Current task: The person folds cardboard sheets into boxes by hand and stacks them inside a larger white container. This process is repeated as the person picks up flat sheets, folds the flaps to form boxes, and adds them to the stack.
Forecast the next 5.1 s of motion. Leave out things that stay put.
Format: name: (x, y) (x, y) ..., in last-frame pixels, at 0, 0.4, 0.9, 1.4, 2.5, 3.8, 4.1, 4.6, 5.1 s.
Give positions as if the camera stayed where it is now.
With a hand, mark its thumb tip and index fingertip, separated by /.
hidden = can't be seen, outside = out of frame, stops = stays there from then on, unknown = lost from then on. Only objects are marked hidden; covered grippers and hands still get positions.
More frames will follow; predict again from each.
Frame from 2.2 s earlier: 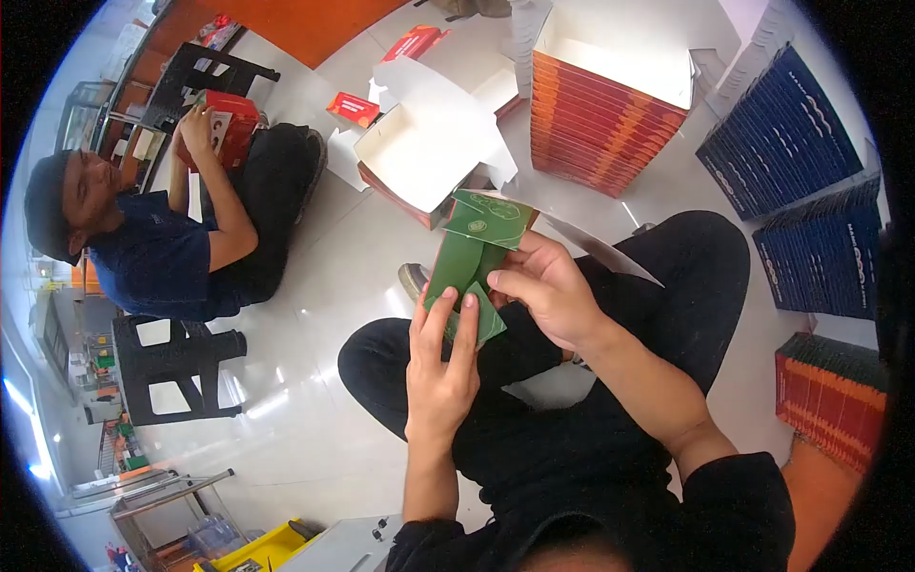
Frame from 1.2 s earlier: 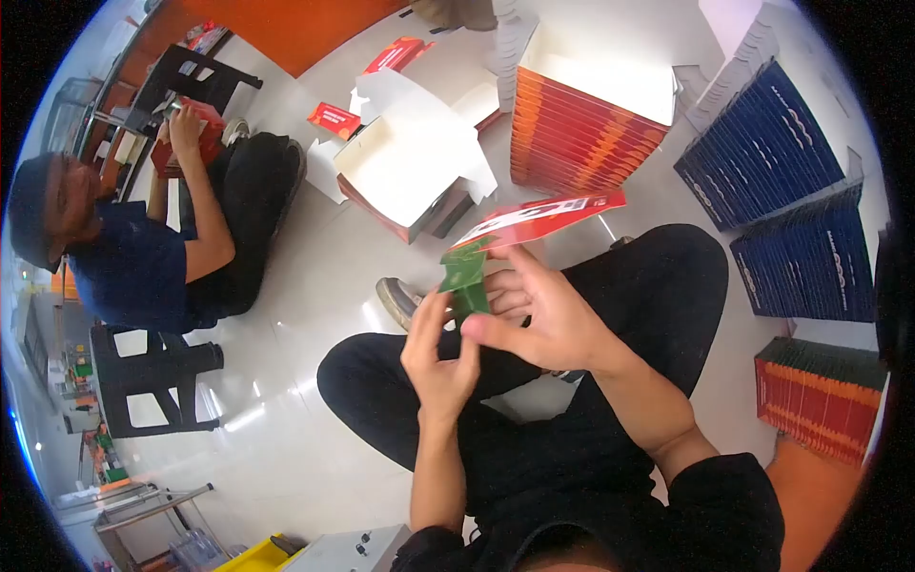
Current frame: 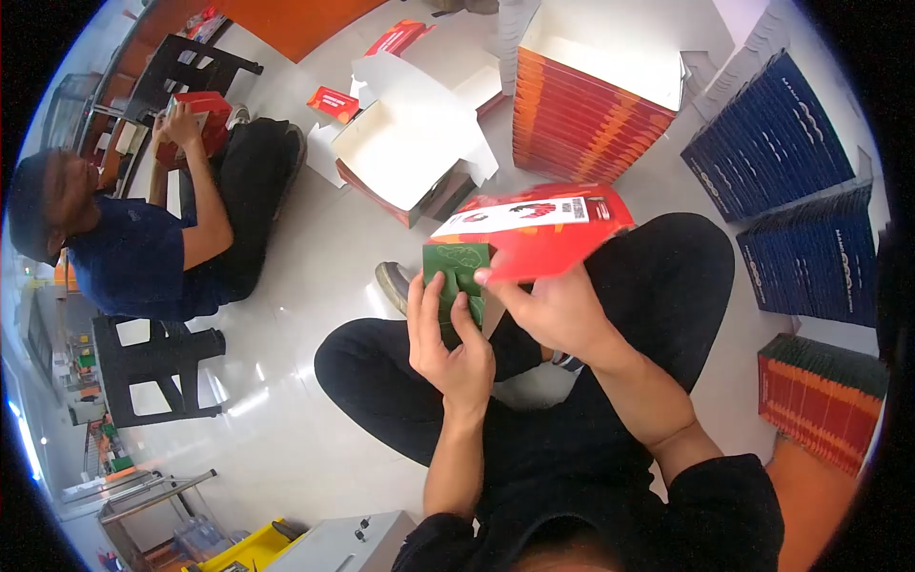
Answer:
red and green cardboard box with white interior: (497, 257) (516, 261) (370, 333) (428, 182) (572, 92) (585, 89) (592, 82) (544, 86) (558, 92)
stack of nested red cardboard boxes: (589, 117) (589, 117) (581, 118) (554, 209) (554, 209) (554, 209) (554, 209) (600, 176) (586, 182)
left hand: (458, 296)/(435, 270) (451, 291)/(431, 267) (308, 398)/(287, 366) (282, 248)/(275, 191) (456, 75)/(458, 72) (599, 172)/(657, 134) (597, 184)/(642, 164) (575, 193)/(604, 178) (580, 178)/(619, 162)
right hand: (481, 274)/(494, 263) (470, 304)/(467, 255) (631, 116)/(623, 94) (593, 237)/(627, 91) (652, 188)/(659, 36) (640, 195)/(645, 79) (650, 183)/(654, 112) (628, 196)/(627, 178) (632, 193)/(631, 180)

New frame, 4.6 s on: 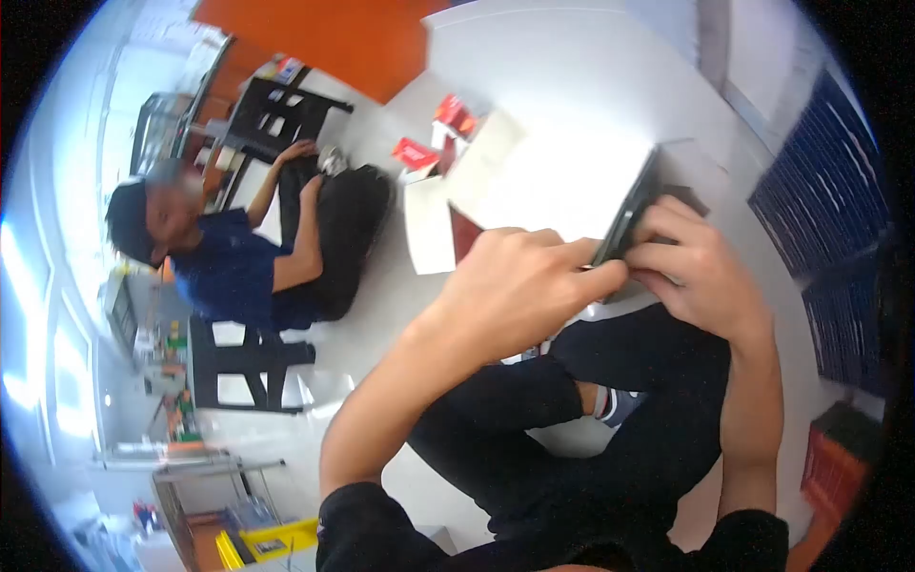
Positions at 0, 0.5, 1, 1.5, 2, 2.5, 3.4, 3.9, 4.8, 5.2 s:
red and green cardboard box with white interior: (550, 179) (566, 182) (569, 181) (596, 143) (602, 134) (580, 152) (570, 191) (560, 196) (558, 229) (545, 229)
stack of nested red cardboard boxes: (650, 236) (639, 242) (615, 262) (593, 257) (592, 263) (581, 274) (586, 286) (618, 270) (577, 299) (589, 291)
left hand: (575, 285)/(604, 269) (582, 269)/(620, 252) (595, 285)/(615, 260) (660, 175)/(632, 169) (655, 178)/(622, 184) (630, 197)/(609, 200) (610, 250)/(597, 241) (625, 261)/(599, 241) (461, 191)/(455, 212) (456, 205)/(457, 229)
right hand: (637, 281)/(634, 265) (646, 275)/(642, 263) (644, 277)/(643, 269) (658, 267)/(655, 255) (668, 243)/(669, 232) (652, 250)/(654, 214) (649, 253)/(641, 239) (638, 254)/(650, 244) (634, 168)/(654, 174) (629, 160)/(647, 163)

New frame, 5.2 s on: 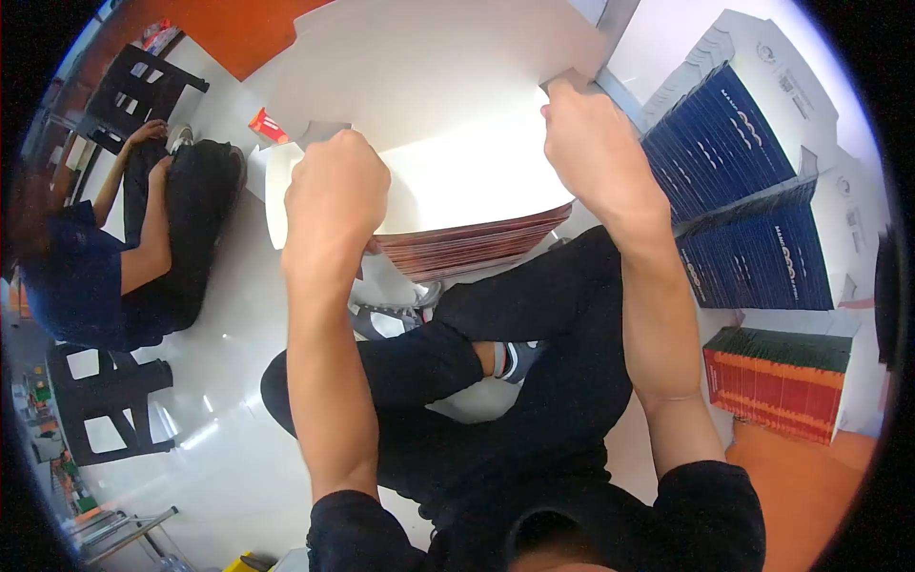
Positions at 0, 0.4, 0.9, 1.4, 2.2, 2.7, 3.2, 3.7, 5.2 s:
red and green cardboard box with white interior: (457, 169) (457, 176) (440, 169) (435, 172) (436, 167) (419, 175) (406, 175) (365, 162) (434, 163)
stack of nested red cardboard boxes: (472, 250) (467, 255) (520, 249) (510, 239) (506, 222) (485, 235) (471, 238) (449, 240) (503, 240)
left hand: (359, 142)/(351, 175) (344, 171)/(349, 179) (533, 234)/(523, 208) (492, 222)/(496, 214) (507, 231)/(495, 231) (488, 232)/(481, 230) (475, 229)/(467, 230) (430, 221)/(422, 224) (498, 233)/(499, 227)
right hand: (549, 106)/(562, 113) (545, 126)/(558, 121) (533, 120)/(544, 125) (517, 149)/(515, 129) (530, 213)/(529, 119) (482, 264)/(493, 125) (477, 259)/(490, 130) (476, 257)/(471, 139) (538, 207)/(530, 191)

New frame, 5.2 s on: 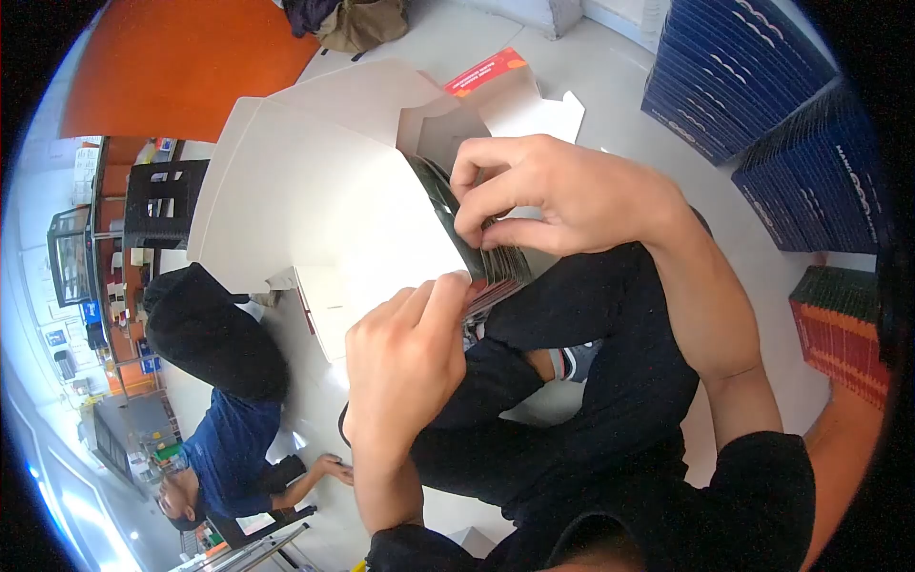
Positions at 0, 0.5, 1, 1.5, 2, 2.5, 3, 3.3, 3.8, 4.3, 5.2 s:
red and green cardboard box with white interior: (375, 243) (385, 262) (387, 263) (387, 278) (387, 278) (387, 278) (387, 278) (387, 278) hidden hidden hidden
stack of nested red cardboard boxes: (489, 279) (454, 316) (452, 317) (451, 309) stops
red and green cardboard box with white interior: hidden hidden hidden (319, 306) (290, 247) (182, 484) (221, 127) (371, 189) (330, 277) (337, 277) (352, 244)
left hand: (457, 295)/(455, 289) (320, 301)/(303, 298) (313, 313)/(303, 301) (329, 310)/(303, 297) (305, 280)/(301, 274) (187, 471)/(173, 466) outside (322, 394)/(232, 362) (331, 345)/(278, 331) (344, 353)/(307, 344) (440, 314)/(462, 251)
right hand: (497, 247)/(479, 236) (445, 237)/(439, 217) (463, 233)/(458, 216) (454, 217)/(440, 203) (462, 188)/(445, 176) (386, 329)/(329, 256) (458, 138)/(484, 31) (478, 99)/(470, 14) (357, 180)/(382, 114) (361, 173)/(397, 153) (497, 235)/(476, 226)

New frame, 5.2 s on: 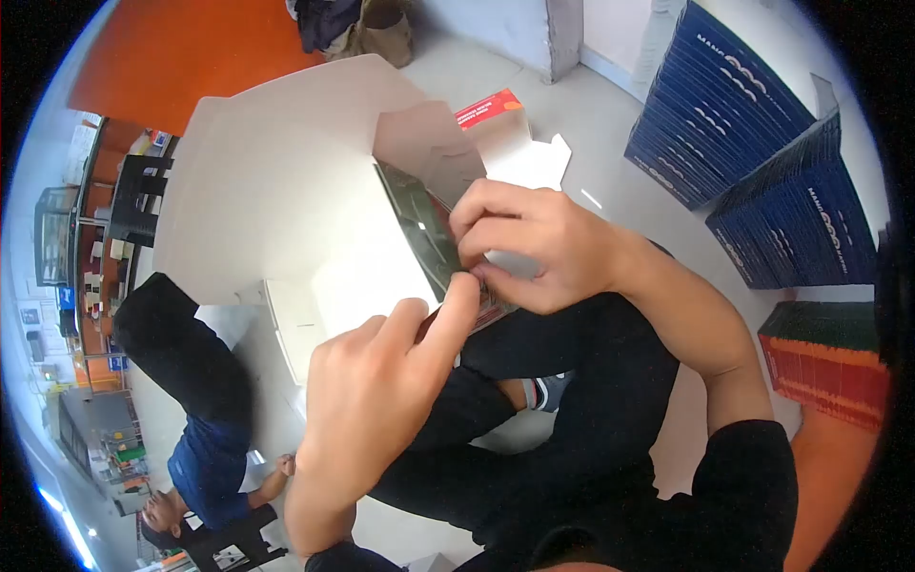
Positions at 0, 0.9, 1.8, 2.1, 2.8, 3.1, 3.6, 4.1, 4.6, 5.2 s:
red and green cardboard box with white interior: (357, 265) (374, 250) (355, 244) (353, 248) (362, 255) (364, 280) (364, 297) (351, 290) stops
left hand: (433, 336)/(459, 280) (376, 308)/(418, 249) (385, 258)/(400, 235) (382, 267)/(407, 244) (411, 267)/(435, 252) (288, 258)/(281, 243) (276, 282)/(272, 268) (268, 291)/(280, 284) (336, 309)/(328, 302) (225, 391)/(229, 384)
right hand: (488, 267)/(472, 259) (503, 303)/(498, 284) (466, 250)/(448, 240) (462, 237)/(450, 219) (471, 243)/(443, 219) (458, 228)/(413, 205) (464, 235)/(426, 216) (514, 199)/(488, 189) (538, 150)/(537, 140) (539, 141)/(539, 134)

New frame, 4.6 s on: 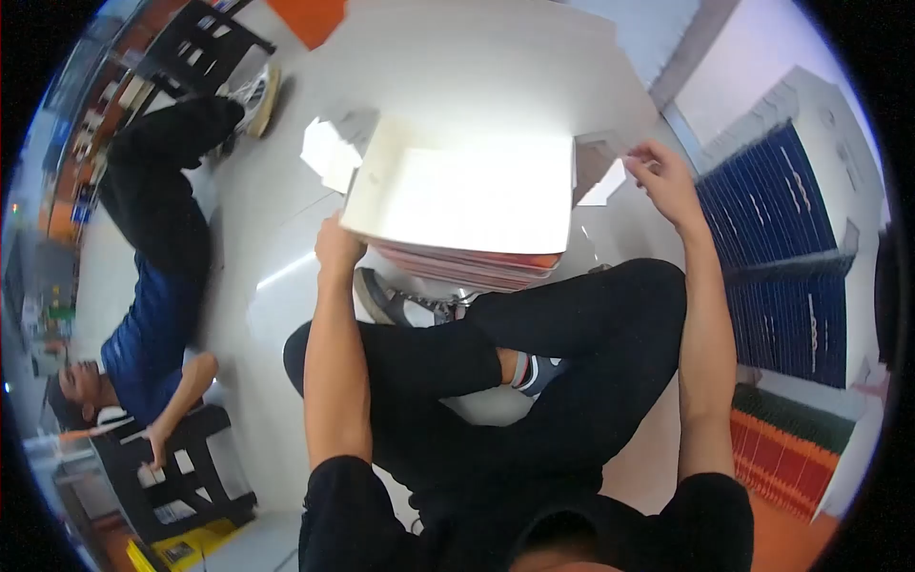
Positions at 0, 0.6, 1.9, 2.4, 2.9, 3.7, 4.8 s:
nested pair of red and green cardboard boxes: hidden (217, 200) (649, 103) (477, 170) (446, 154) (482, 154) (515, 168)
left hand: (358, 217)/(350, 208) (214, 251)/(220, 246) (813, 487)/(859, 399) (321, 206)/(325, 165) (348, 208)/(332, 161) (508, 245)/(562, 225) (534, 268)/(569, 259)
right hand: (626, 161)/(625, 153) (635, 154)/(635, 149) (585, 340)/(838, 259) (524, 255)/(628, 102) (512, 236)/(568, 144) (551, 262)/(585, 174) (576, 276)/(596, 251)

